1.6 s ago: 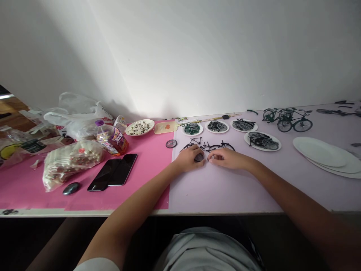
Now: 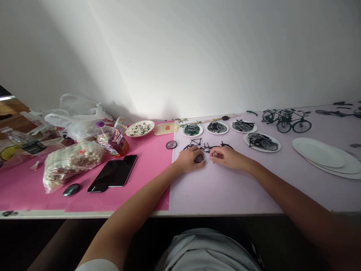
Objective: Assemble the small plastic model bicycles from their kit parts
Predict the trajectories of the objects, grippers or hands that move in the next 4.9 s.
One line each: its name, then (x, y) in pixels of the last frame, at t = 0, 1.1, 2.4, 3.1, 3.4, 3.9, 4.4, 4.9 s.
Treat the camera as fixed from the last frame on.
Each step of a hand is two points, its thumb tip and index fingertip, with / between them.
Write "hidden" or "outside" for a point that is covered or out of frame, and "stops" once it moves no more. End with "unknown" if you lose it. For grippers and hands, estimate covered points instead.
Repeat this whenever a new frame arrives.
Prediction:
small black spoked model wheel: (199, 159) (199, 158) (196, 149) (197, 150) (197, 150) (196, 150) (182, 146) (172, 143)
left hand: (205, 163)/(204, 157) (205, 163)/(204, 158) (201, 151)/(200, 147) (200, 152)/(201, 148) (200, 152)/(201, 148) (201, 151)/(200, 148) (173, 131)/(172, 131) (178, 144)/(171, 139)
right hand: (210, 158)/(212, 160) (217, 142)/(219, 145) (234, 130)/(232, 130) (229, 134)/(227, 133) (216, 148)/(214, 145) (213, 155)/(210, 152) (214, 149)/(211, 149) (213, 149)/(212, 149)

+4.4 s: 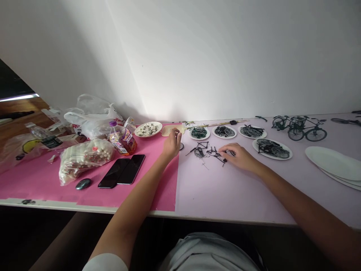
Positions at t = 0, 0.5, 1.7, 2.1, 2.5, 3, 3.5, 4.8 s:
small black spoked model wheel: (188, 148) (178, 144) stops
left hand: (180, 133)/(180, 133) (185, 146)/(177, 140) (146, 160)/(138, 159) (140, 158)/(132, 159) (135, 164)/(131, 161) (149, 153)/(143, 159) unknown
right hand: (221, 153)/(218, 153) (221, 153)/(219, 153) (220, 153)/(218, 154) (220, 153)/(218, 154) (220, 153)/(218, 154) (221, 153)/(219, 154) (221, 153)/(219, 154) (217, 161)/(214, 156)

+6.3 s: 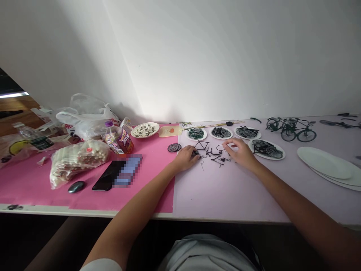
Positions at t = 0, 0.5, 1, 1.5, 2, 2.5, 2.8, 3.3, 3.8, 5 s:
dark model bicycle frame: (201, 146) (201, 143) (202, 144) (200, 146) (201, 147) (203, 149) (206, 151) stops
left hand: (199, 156)/(198, 152) (194, 151)/(198, 148) (193, 148)/(197, 148) (193, 146)/(196, 145) (193, 146)/(196, 146) (197, 151)/(200, 149) (201, 154)/(204, 153) (201, 156)/(207, 155) (199, 157)/(208, 159) (198, 156)/(207, 156)
right hand: (224, 146)/(223, 147) (223, 147)/(222, 149) (221, 150)/(220, 151) (222, 153)/(221, 153) (220, 156)/(222, 159) (218, 150)/(216, 153) (216, 153)/(217, 155) (215, 155)/(215, 153) (214, 157)/(208, 151) (213, 156)/(210, 153)

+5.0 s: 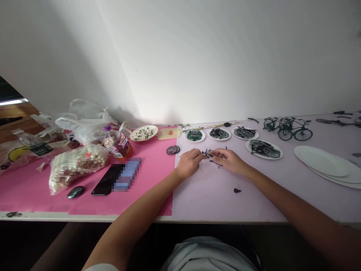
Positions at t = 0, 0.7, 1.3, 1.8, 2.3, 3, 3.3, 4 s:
dark model bicycle frame: (206, 154) (204, 152) (194, 147) (194, 146) (198, 148) (198, 150) stops
tiny black model bicycle seat: (237, 190) (237, 190) (234, 188) (208, 147) (207, 149) (205, 150) (205, 151) hidden
left hand: (197, 157)/(206, 158) (203, 155)/(204, 152) (193, 148)/(196, 147) (192, 147)/(194, 149) (194, 150)/(197, 151) (193, 151)/(197, 152) (192, 153)/(197, 152) (192, 157)/(198, 155)
right hand: (212, 158)/(209, 155) (217, 166)/(217, 163) (236, 191)/(236, 189) (206, 147)/(208, 149) (207, 148)/(207, 148) (207, 152)/(205, 150) (206, 152)/(204, 151) (203, 157)/(199, 155)

